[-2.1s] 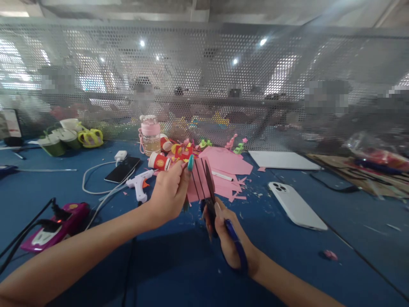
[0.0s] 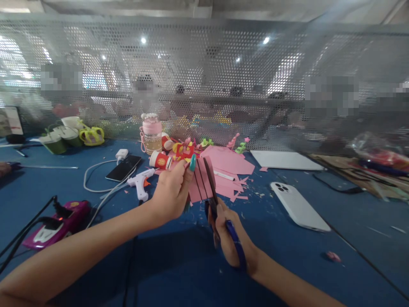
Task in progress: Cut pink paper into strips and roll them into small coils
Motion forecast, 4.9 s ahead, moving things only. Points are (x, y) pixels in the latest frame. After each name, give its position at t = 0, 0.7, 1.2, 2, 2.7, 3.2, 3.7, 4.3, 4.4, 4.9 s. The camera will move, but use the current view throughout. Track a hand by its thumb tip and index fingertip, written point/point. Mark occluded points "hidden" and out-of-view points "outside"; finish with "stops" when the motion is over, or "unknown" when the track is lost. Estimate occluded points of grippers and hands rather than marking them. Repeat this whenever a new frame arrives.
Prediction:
blue-handled scissors: (215, 204) (219, 208) (218, 208) (218, 207) (219, 206) (234, 196) (238, 198) (234, 198) (235, 197) (237, 207)
pink paper piece with black lines: (199, 180) (205, 187) (204, 187) (205, 186) (202, 185) (203, 187) (205, 184) (204, 185) (205, 187) (210, 193)
left hand: (191, 167)/(189, 182) (199, 172)/(195, 188) (198, 172)/(194, 189) (195, 173)/(194, 189) (194, 172)/(192, 186) (197, 174)/(191, 187) (199, 176)/(193, 188) (201, 177)/(193, 186) (203, 180)/(195, 185) (209, 189)/(202, 184)
right hand: (212, 208)/(209, 219) (221, 209)/(215, 219) (218, 207)/(214, 218) (215, 207)/(211, 217) (215, 207)/(212, 219) (209, 198)/(209, 206) (212, 199)/(212, 198) (215, 197)/(209, 203) (217, 194)/(213, 207) (209, 204)/(213, 220)

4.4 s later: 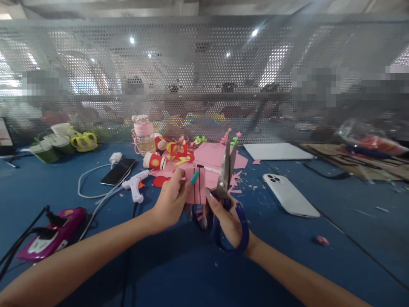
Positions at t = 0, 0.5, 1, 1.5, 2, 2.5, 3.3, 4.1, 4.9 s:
blue-handled scissors: (222, 194) (224, 203) (228, 200) (228, 199) (223, 188) (227, 194) (227, 194) (227, 194) (221, 192)
pink paper piece with black lines: (196, 186) (200, 192) (198, 189) (197, 188) (188, 181) (194, 192) (202, 185) (192, 196) (171, 174)
left hand: (193, 179)/(186, 185) (199, 188)/(192, 183) (200, 195)/(193, 184) (187, 173)/(182, 188) (180, 168)/(175, 181) (189, 180)/(184, 192) (203, 194)/(195, 210) (187, 177)/(182, 192) (161, 157)/(162, 169)
right hand: (205, 192)/(204, 205) (199, 202)/(205, 217) (206, 198)/(209, 214) (206, 194)/(212, 206) (218, 186)/(227, 186) (195, 200)/(204, 216) (206, 195)/(212, 210) (196, 205)/(204, 221) (229, 199)/(235, 191)

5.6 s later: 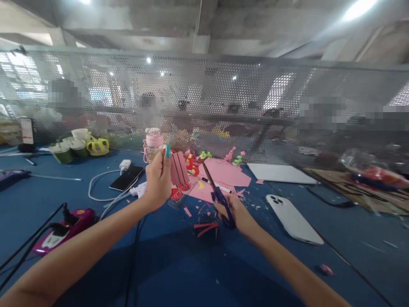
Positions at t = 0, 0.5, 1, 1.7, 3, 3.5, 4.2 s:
blue-handled scissors: (218, 194) (216, 205) (212, 208) (214, 205) stops
pink paper piece with black lines: (178, 169) (182, 156) (182, 159) (190, 164) (192, 167) (193, 167) (194, 169)
left hand: (168, 152)/(167, 168) (171, 144)/(171, 156) (174, 146)/(174, 158) (181, 150)/(181, 163) (182, 154)/(186, 163) (183, 155)/(186, 164) (186, 154)/(189, 166)
right hand: (210, 203)/(219, 208) (211, 205)/(212, 218) stops

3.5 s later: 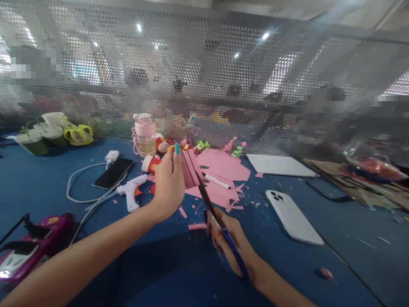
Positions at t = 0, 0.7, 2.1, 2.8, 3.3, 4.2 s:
pink paper piece with black lines: (189, 169) (191, 172) (194, 173) stops
left hand: (177, 153)/(181, 165) (180, 153)/(185, 168) (182, 155)/(191, 165) (183, 155)/(192, 159) (183, 156)/(193, 163) (182, 156)/(191, 163)

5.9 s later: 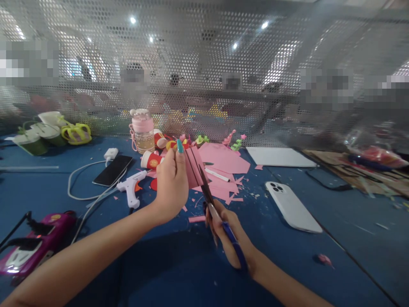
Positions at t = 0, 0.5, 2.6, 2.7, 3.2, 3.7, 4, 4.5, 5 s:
pink paper piece with black lines: (193, 168) (193, 168) (196, 171) (196, 171) (199, 174) (198, 174) (199, 175) stops
left hand: (180, 150)/(189, 162) (179, 150)/(188, 160) (182, 153)/(185, 168) (183, 153)/(184, 170) (184, 155)/(185, 172) (185, 155)/(186, 172) (185, 156)/(186, 174) stops

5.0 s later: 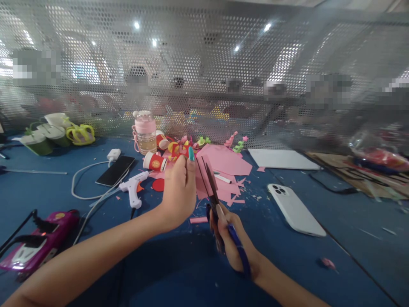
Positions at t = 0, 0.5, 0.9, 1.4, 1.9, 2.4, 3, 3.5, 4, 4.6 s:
blue-handled scissors: (216, 204) (216, 204) (220, 203) (220, 207) (220, 207) (222, 207) (222, 208) (221, 208) (221, 208) (225, 214)
pink paper piece with black lines: (203, 177) (204, 177) (208, 178) (207, 177) (209, 179) (212, 183) (211, 183) (211, 184) (211, 184) (217, 194)
left hand: (190, 158)/(190, 176) (190, 159)/(191, 174) (201, 164)/(195, 179) (206, 161)/(194, 181) (203, 167)/(199, 185) (206, 171)/(202, 191) (206, 171)/(208, 182) (206, 170)/(205, 185) (205, 171)/(205, 188) (211, 180)/(210, 197)
right hand: (220, 206)/(215, 226) (217, 208)/(215, 224) (219, 212)/(217, 224) (225, 217)/(213, 225) (225, 218)/(212, 224) (228, 220)/(215, 229) (223, 220)/(214, 227) (218, 219)/(212, 227) (219, 216)/(215, 227) (227, 222)/(208, 220)

